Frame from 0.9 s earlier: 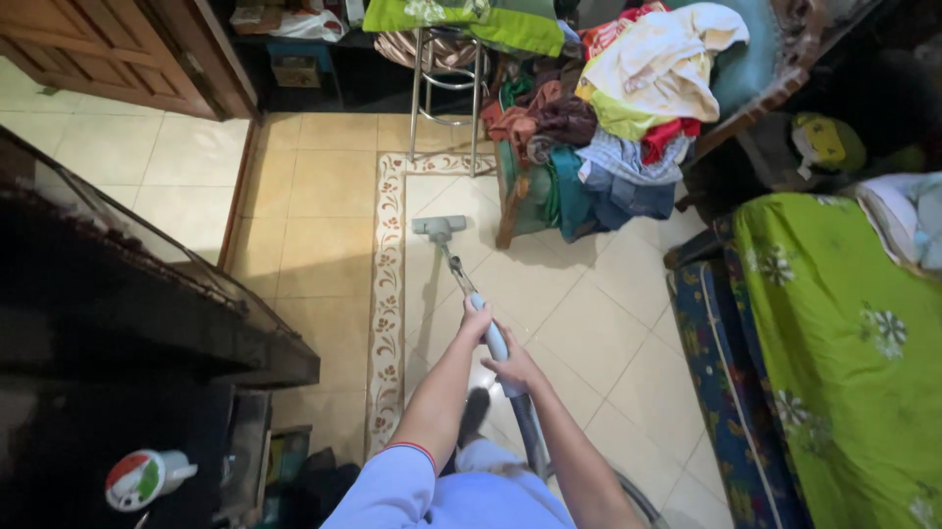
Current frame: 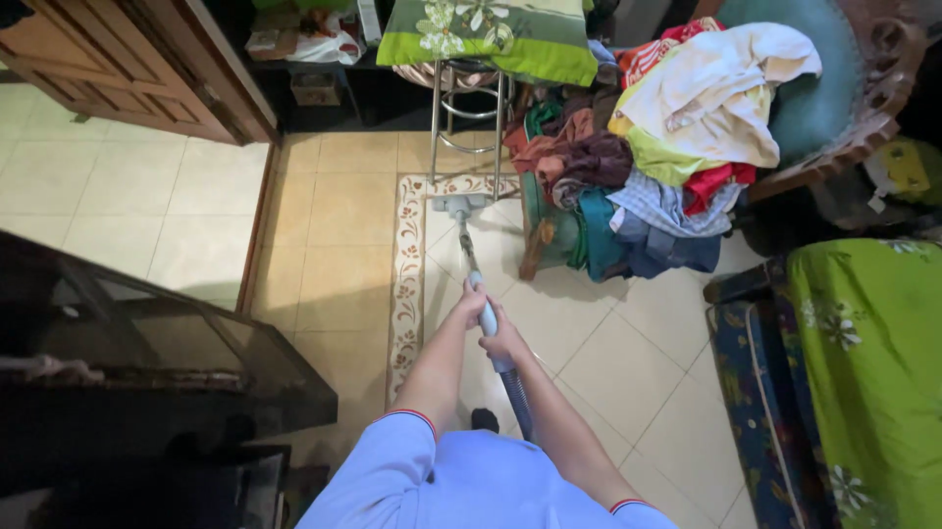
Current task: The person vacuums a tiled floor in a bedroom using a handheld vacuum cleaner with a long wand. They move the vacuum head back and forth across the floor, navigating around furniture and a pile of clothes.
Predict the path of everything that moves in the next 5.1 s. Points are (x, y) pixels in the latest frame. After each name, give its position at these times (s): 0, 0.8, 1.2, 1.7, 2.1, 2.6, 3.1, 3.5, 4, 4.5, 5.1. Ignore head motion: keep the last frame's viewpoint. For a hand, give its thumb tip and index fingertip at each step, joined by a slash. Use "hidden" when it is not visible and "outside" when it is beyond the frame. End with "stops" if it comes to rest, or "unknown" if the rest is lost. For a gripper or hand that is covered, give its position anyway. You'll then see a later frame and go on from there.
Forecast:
vacuum cleaner wand with grey floor head: (474, 270) (433, 290) (402, 320) (365, 308) (332, 274) (302, 252) (318, 262) (371, 279) (426, 309) (454, 349) (475, 423)
left hand: (484, 279)/(469, 275) (443, 305)/(432, 302) (416, 330)/(404, 328) (382, 312)/(371, 315) (350, 278)/(340, 278) (321, 255)/(312, 259) (339, 270)/(329, 273) (392, 286)/(379, 288) (450, 324)/(435, 320) (476, 365)/(461, 354) (494, 446)/(480, 425)
right hand: (475, 340)/(484, 292) (449, 370)/(449, 319) (439, 396)/(429, 347) (407, 379)/(391, 326) (366, 334)/(352, 287) (328, 317)/(322, 270) (350, 323)/(340, 280) (404, 348)/(396, 301) (457, 390)/(455, 339) (463, 439)/(479, 386) outside/(499, 477)

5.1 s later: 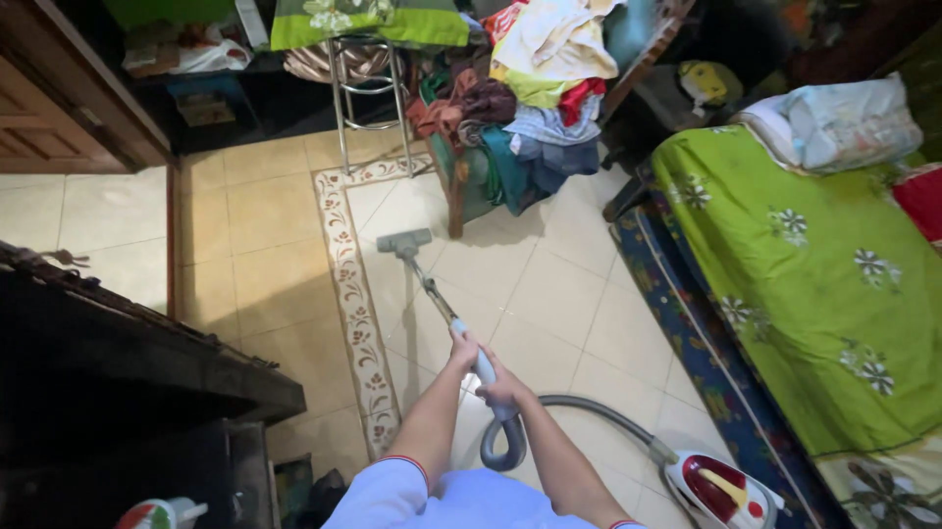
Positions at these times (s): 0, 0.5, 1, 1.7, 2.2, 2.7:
vacuum cleaner wand with grey floor head: (445, 309) (513, 369) (580, 376) (568, 294) (583, 251) (623, 221)
left hand: (466, 326)/(449, 320) (537, 388)/(515, 378) (597, 398)/(577, 381) (570, 317)/(560, 309) (586, 266)/(576, 262) (620, 238)/(609, 238)
right hand: (472, 393)/(477, 342) (548, 463)/(551, 413) (589, 469)/(606, 422) (547, 365)/(574, 328) (567, 306)/(590, 275) (619, 272)/(633, 243)

